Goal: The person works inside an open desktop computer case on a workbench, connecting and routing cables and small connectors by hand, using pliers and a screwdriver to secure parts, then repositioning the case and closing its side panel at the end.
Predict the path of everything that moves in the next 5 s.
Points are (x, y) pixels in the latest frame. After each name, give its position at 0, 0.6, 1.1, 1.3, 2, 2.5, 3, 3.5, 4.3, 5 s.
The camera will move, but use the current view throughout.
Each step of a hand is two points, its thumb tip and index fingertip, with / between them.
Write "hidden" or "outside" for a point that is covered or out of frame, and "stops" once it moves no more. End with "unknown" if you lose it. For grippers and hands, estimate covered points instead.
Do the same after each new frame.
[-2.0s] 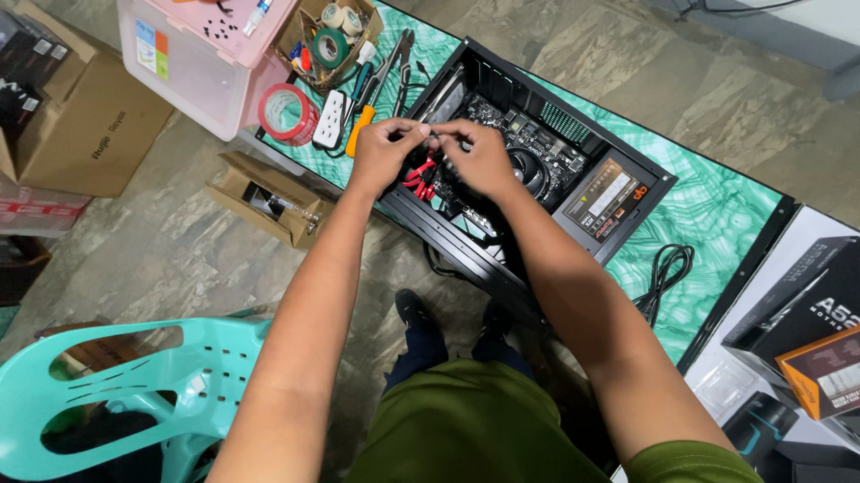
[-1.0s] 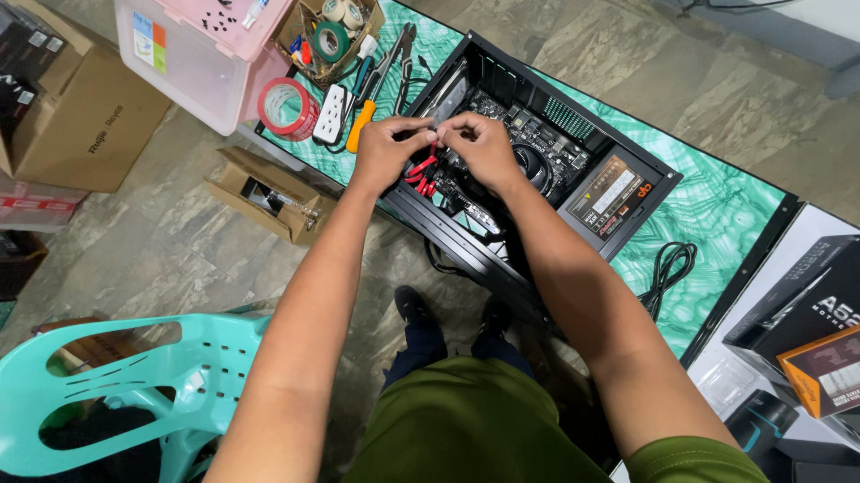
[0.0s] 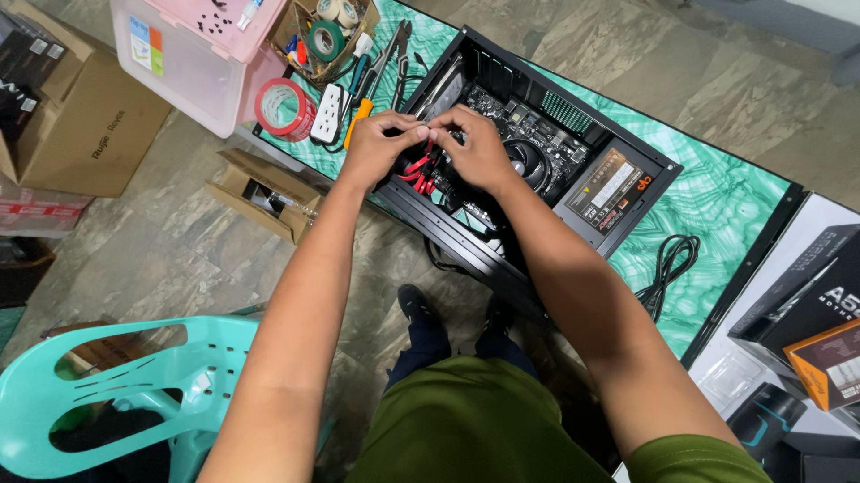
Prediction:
red SATA cable bundle: (418, 172) (418, 172) (418, 172) (418, 172) (418, 172) (418, 172) (428, 173) (431, 174) (424, 157) (430, 157)
black cable with small connectors: (429, 131) (427, 131) (436, 132) (434, 135) (440, 136) (438, 143) (439, 134) (451, 129) (438, 153) (450, 167)
left hand: (425, 134)/(419, 129) (421, 139)/(420, 127) (426, 134)/(425, 128) (426, 136)/(426, 128) (434, 140)/(434, 131) (434, 141)/(432, 136) (430, 132)/(429, 125) (447, 140)/(443, 124) (418, 142)/(407, 138) (433, 146)/(420, 152)
right hand: (432, 135)/(435, 129) (434, 138)/(435, 125) (438, 136)/(439, 126) (442, 134)/(438, 136) (446, 137)/(450, 134) (444, 140)/(449, 120) (442, 140)/(439, 136) (457, 119)/(453, 123) (440, 145)/(443, 152) (449, 163)/(445, 158)

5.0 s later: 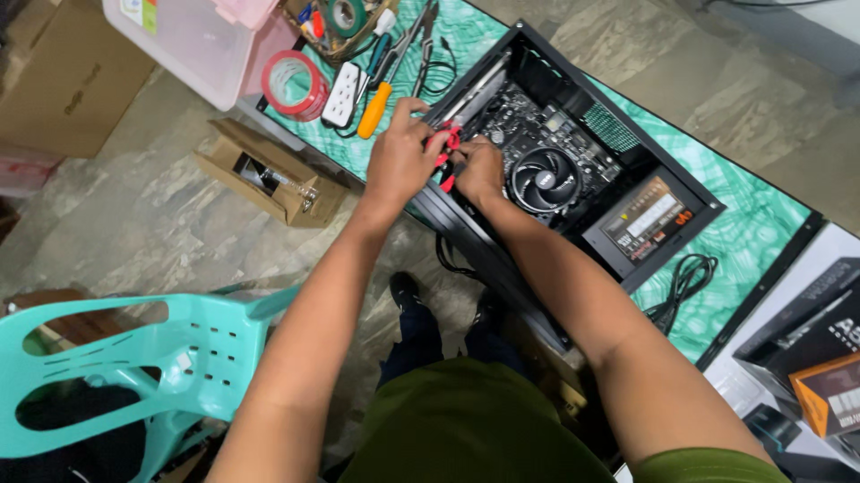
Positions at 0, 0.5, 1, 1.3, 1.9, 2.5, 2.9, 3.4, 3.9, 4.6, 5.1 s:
open black computer case: (548, 184) (571, 183) (576, 181) (571, 178) stops
red SATA cable bundle: (449, 152) (463, 148) (464, 146) (462, 146) (460, 147) (461, 146) (464, 146) stops
black cable with small connectors: (456, 157) (478, 165) (483, 168) (477, 167) (474, 161) (476, 162) stops
left hand: (445, 136)/(430, 141) (466, 138)/(449, 143) (469, 137)/(451, 144) (465, 135)/(445, 142) (460, 136)/(442, 140) (462, 137)/(443, 143) (465, 138)/(448, 144) (468, 140)/(450, 145) (467, 136)/(450, 144) stops
right hand: (454, 153)/(451, 148) (477, 154)/(469, 149) (480, 153)/(469, 148) (470, 147)/(467, 151) (468, 144)/(468, 151) (470, 148)/(467, 151) (474, 154)/(469, 150) (474, 145)/(468, 153) (473, 142)/(468, 153) (475, 152)/(465, 147) (474, 150)/(470, 149)

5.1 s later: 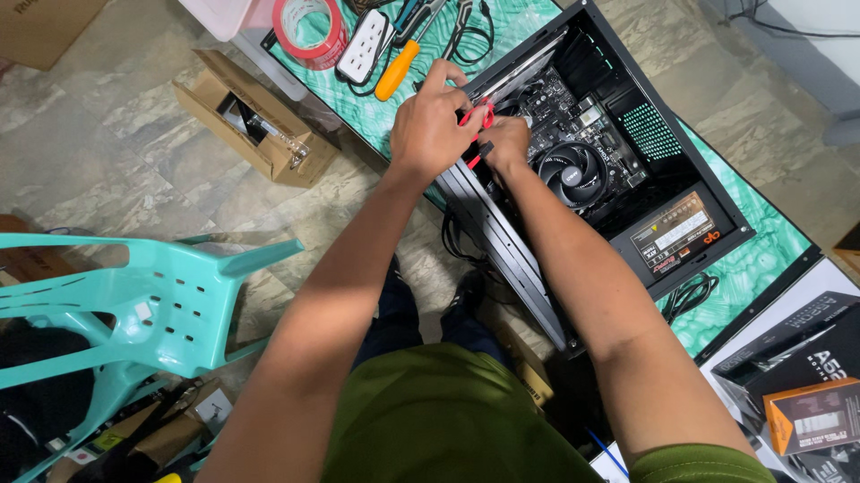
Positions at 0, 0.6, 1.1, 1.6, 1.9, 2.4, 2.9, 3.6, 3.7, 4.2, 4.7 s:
red SATA cable bundle: (482, 122) (482, 120) (483, 120) (482, 123) (483, 127) (483, 171) stops
black cable with small connectors: (485, 148) (484, 148) (481, 147) (477, 143) (504, 136) (480, 120) (478, 116) (478, 117) (473, 120) (478, 111) (475, 112)
left hand: (484, 111)/(463, 118) (483, 112)/(463, 118) (480, 110)/(460, 116) (479, 113)/(458, 119) (469, 118)/(455, 113) (473, 112)/(474, 118) (473, 116)/(475, 116) (470, 116)/(478, 109) (465, 116)/(477, 113) (470, 108)/(480, 92) (468, 109)/(471, 103)
right hand: (480, 130)/(475, 129) (477, 121)/(479, 131) (469, 125)/(475, 129) (472, 135)/(473, 138) (507, 134)/(514, 136) (490, 120)/(488, 123) (485, 113)/(479, 111) (489, 109)/(486, 102) (482, 121)/(482, 118) (479, 114)/(479, 114) (476, 116)/(483, 111)

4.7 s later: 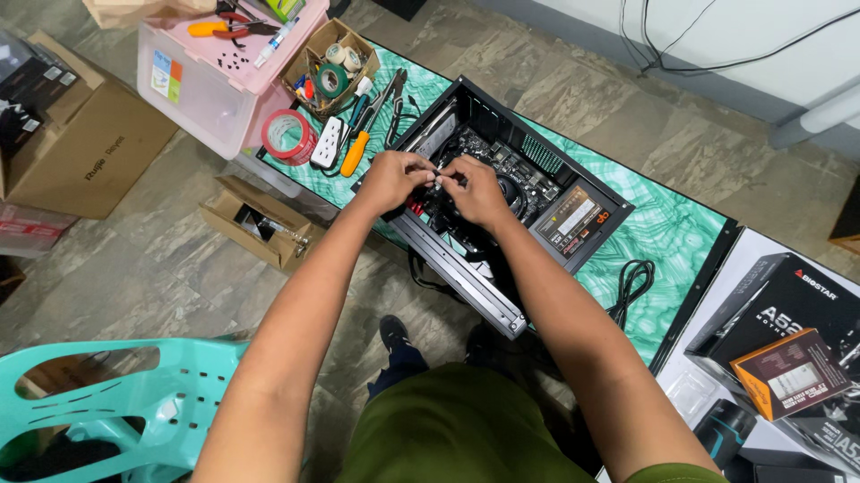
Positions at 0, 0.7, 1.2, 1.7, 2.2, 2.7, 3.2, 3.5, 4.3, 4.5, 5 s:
open black computer case: (492, 203) (492, 203) (518, 220) (534, 215) (536, 237) (559, 230) (541, 229) (550, 254) (563, 277) (565, 279) (564, 291)
red SATA cable bundle: (417, 207) (417, 207) (417, 207) (417, 207) (417, 207) (417, 207) (417, 207) (417, 207) (520, 272) (524, 266) (520, 288)
black cable with small connectors: (438, 177) (452, 173) (518, 190) (487, 198) (496, 230) (533, 253) (584, 272) (595, 274) (567, 338) (580, 305) (546, 295)
left hand: (431, 176)/(433, 171) (455, 166)/(457, 161) (435, 259)/(433, 237) (455, 322)/(443, 299) (538, 153)/(539, 139) (509, 165)/(517, 135) (469, 235)/(479, 197) (491, 331)/(519, 330) (538, 456)/(570, 381) (532, 459)/(569, 391) (531, 462)/(550, 370)
right hand: (440, 180)/(445, 175) (461, 174)/(465, 169) (523, 186)/(524, 189) (492, 191)/(493, 195) (500, 225)/(502, 230) (539, 254)/(540, 260) (586, 269)/(586, 277) (603, 272)/(600, 277) (568, 350)/(563, 350) (585, 319)/(582, 306) (554, 297)/(555, 292)

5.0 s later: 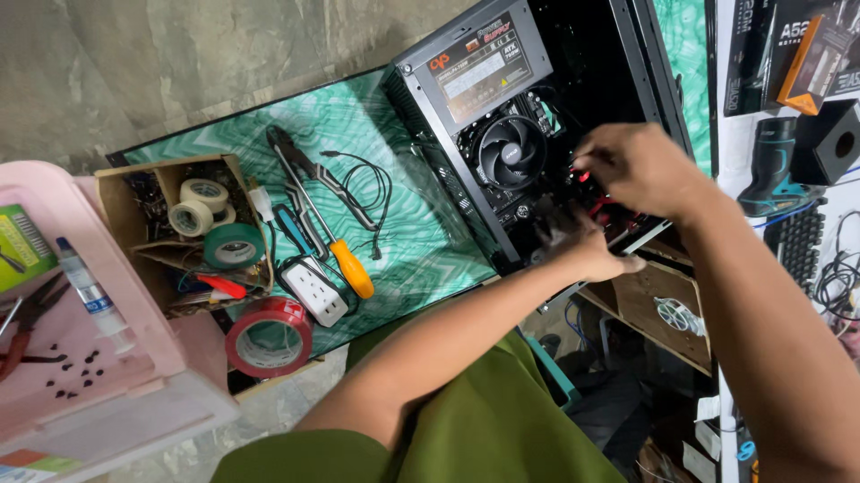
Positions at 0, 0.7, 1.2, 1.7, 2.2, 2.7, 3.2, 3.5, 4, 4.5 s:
red SATA cable bundle: (605, 207) (623, 211) (615, 218) (630, 218) (622, 226) (600, 216) stops
black cable with small connectors: (575, 166) (573, 152) (598, 179) (570, 171) (601, 167) (596, 185) (589, 178) (582, 166) (582, 182) (593, 190)
left hand: (639, 264)/(580, 192) (637, 262)/(599, 204) (636, 270)/(602, 229) (665, 255)/(602, 206) (650, 269)/(603, 209) (560, 246)/(563, 221) (550, 201)/(553, 193) (544, 215)/(549, 207) (533, 241)/(537, 229) (555, 225)/(560, 214)
right hand: (586, 164)/(579, 157) (596, 154)/(579, 147) (620, 184)/(621, 187) (574, 168)/(569, 161) (613, 188)/(602, 177) (619, 196)/(614, 191) (606, 191)/(593, 186) (590, 160)/(584, 155) (598, 188)/(591, 191) (605, 199)/(596, 199)

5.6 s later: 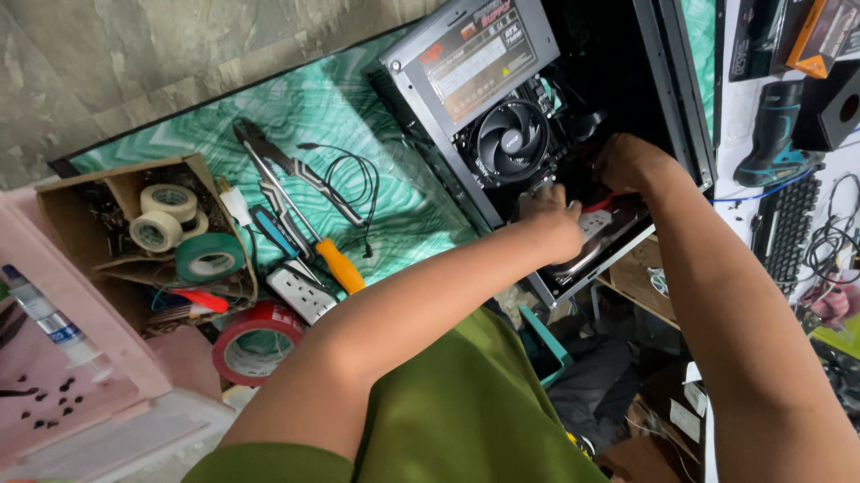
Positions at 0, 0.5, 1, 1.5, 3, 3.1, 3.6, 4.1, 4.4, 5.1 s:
red SATA cable bundle: (599, 203) (599, 203) (599, 203) (599, 203) (638, 199) (640, 199) (641, 200) (636, 200) (619, 207) (629, 217)
left hand: (567, 240)/(569, 206) (564, 211)/(567, 199) (565, 200)/(564, 206) (568, 205)/(579, 210) (635, 271)/(643, 200) (635, 269)/(649, 203) (649, 239)/(650, 194) (651, 263)/(663, 205) (649, 257)/(669, 211) (632, 250)/(630, 223)
right hand: (596, 173)/(589, 179) (585, 174)/(588, 172) (576, 149)/(570, 146) (581, 139)/(570, 133) (578, 149)/(572, 151) (582, 159)/(581, 155) (592, 173)/(582, 170) (603, 166)/(586, 167) (607, 174)/(615, 173) (608, 180)/(607, 173)

